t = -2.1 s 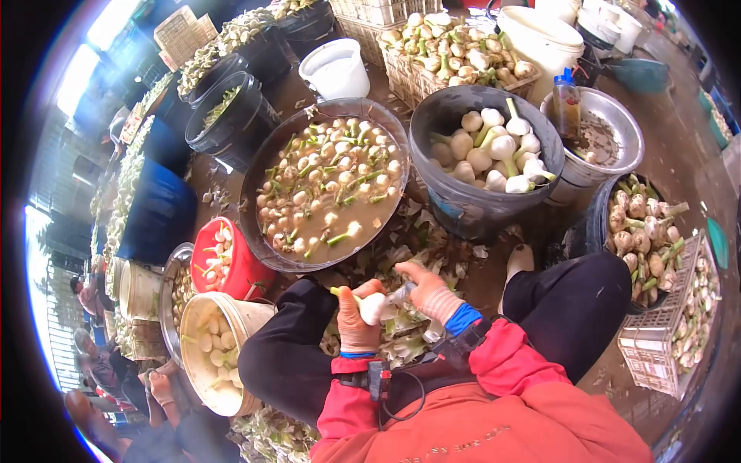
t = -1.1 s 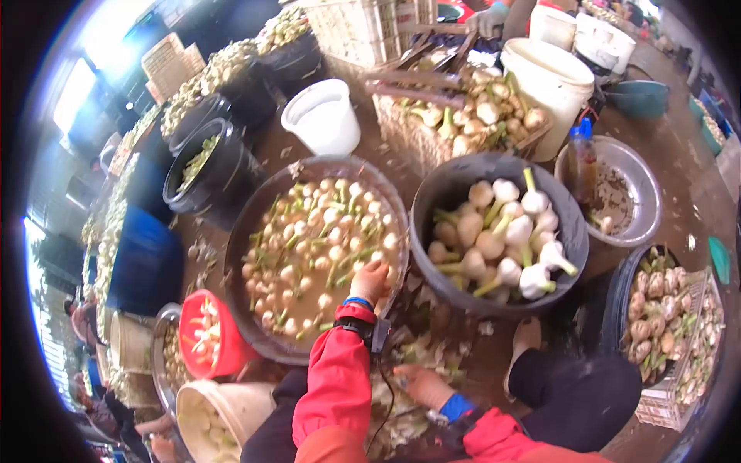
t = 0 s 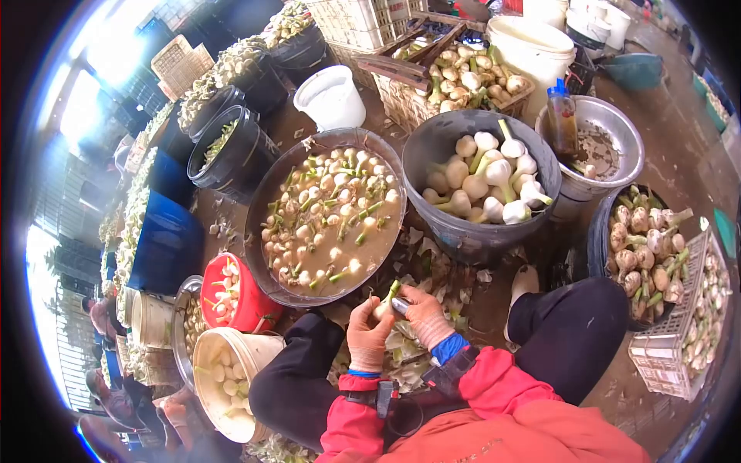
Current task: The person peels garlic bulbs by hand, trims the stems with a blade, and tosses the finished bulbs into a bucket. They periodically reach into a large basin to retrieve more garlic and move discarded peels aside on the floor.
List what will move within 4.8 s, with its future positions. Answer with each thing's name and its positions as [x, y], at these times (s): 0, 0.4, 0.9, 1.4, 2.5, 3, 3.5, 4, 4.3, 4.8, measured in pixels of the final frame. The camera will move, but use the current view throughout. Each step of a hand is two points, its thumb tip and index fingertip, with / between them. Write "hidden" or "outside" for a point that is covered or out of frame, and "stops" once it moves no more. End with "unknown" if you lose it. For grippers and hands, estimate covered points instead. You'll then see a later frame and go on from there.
small metal knife: [401, 306] [402, 309] [398, 311] [391, 330] [400, 315] [424, 304] [411, 313] [405, 308] stops
small garlic bulb with green stem: [383, 309] [382, 312] [381, 317] [376, 328] [376, 335] [296, 297] hidden hidden hidden hidden
garlic bulb with long green stem: hidden hidden hidden hidden hidden hidden hidden [369, 259] [385, 319] [392, 327]
left hand: [391, 318]/[378, 300] [369, 316]/[372, 305] [369, 317]/[376, 304] [375, 317]/[373, 309] [352, 320]/[377, 316] [267, 305]/[284, 293] [355, 249]/[348, 253] [366, 263]/[367, 250] [391, 324]/[382, 299] [400, 334]/[370, 303]
right hand: [396, 303]/[392, 288] [397, 308]/[390, 292] [394, 310]/[391, 296] [389, 327]/[382, 313] [408, 310]/[401, 297] [425, 302]/[421, 289] [405, 313]/[403, 304] [402, 307]/[399, 299] [395, 304]/[389, 296] [403, 314]/[397, 300]

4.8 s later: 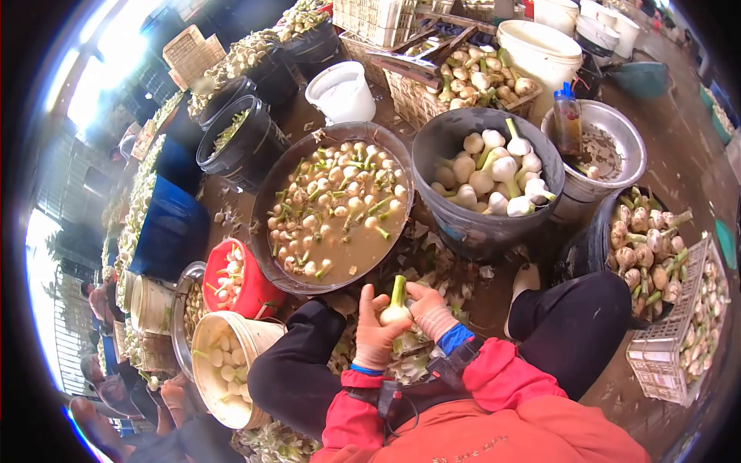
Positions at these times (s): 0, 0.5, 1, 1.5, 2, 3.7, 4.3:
small metal knife: [405, 296] [406, 297] [401, 305] [439, 283] [400, 314] [400, 311] [401, 303]
garlic bulb with long green stem: [396, 314] [390, 306] [379, 303] [376, 318] [374, 319] hidden hidden
left hand: [404, 320]/[375, 289] [404, 316]/[364, 289] [375, 305]/[365, 291] [349, 308]/[371, 299] [350, 300]/[373, 303] [281, 211]/[278, 208] [246, 253]/[236, 258]
right hand: [407, 303]/[401, 289] [400, 297]/[400, 294] [394, 304]/[389, 291] [435, 285]/[433, 277] [400, 316]/[391, 306] [404, 314]/[391, 306] [398, 302]/[395, 297]

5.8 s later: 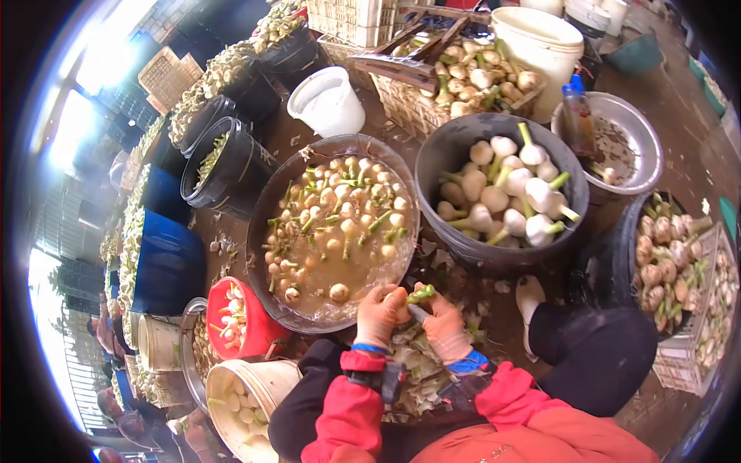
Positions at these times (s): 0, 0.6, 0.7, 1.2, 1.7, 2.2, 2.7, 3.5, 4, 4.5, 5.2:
small metal knife: [417, 313] [430, 335] [427, 343] [418, 345] [403, 366] [479, 295] [457, 313] [416, 343] [444, 345] [406, 363] [400, 360]
large garlic bulb with thick stem: [399, 301] [407, 349] [398, 351] [394, 358] [391, 369] [422, 342] [419, 344] [414, 348] [384, 364] [386, 372] [383, 375]
left hand: [399, 290]/[395, 285] [409, 359]/[396, 338] [377, 357]/[395, 339] [390, 363]/[375, 341] [370, 355]/[371, 350] [360, 359]/[373, 353] [372, 349]/[383, 345] [421, 351]/[408, 337] [361, 363]/[366, 355] [370, 372]/[367, 365] [365, 381]/[358, 367]
right hand: [416, 311]/[418, 289] [428, 333]/[417, 317] [424, 342]/[410, 325] [414, 344]/[405, 332] [401, 363]/[391, 348] [479, 297]/[478, 289] [442, 365]/[430, 357] [416, 342]/[416, 332] [441, 349]/[435, 343] [410, 362]/[394, 345] [403, 361]/[387, 340]

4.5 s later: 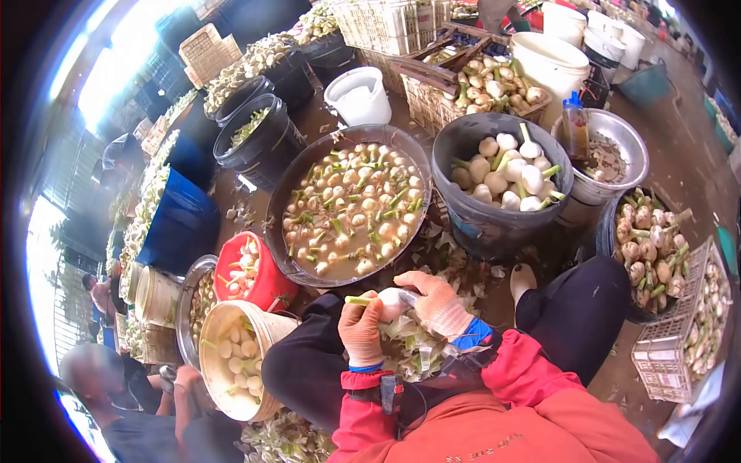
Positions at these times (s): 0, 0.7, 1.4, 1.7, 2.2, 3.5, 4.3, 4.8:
small metal knife: [409, 297] [404, 292] [418, 291] [424, 289] [446, 281] [442, 267] stops
left hand: [375, 302]/[373, 297] [370, 306]/[366, 294] [427, 327]/[425, 309] [449, 321]/[449, 313] [472, 311]/[471, 296] [393, 248]/[387, 245] [385, 247]/[384, 243] [408, 240]/[401, 234]
right hand: [412, 297]/[400, 279] [407, 293]/[395, 271] [420, 292]/[415, 276] [427, 289]/[423, 274] [447, 280]/[449, 270] [441, 264]/[439, 258] stops

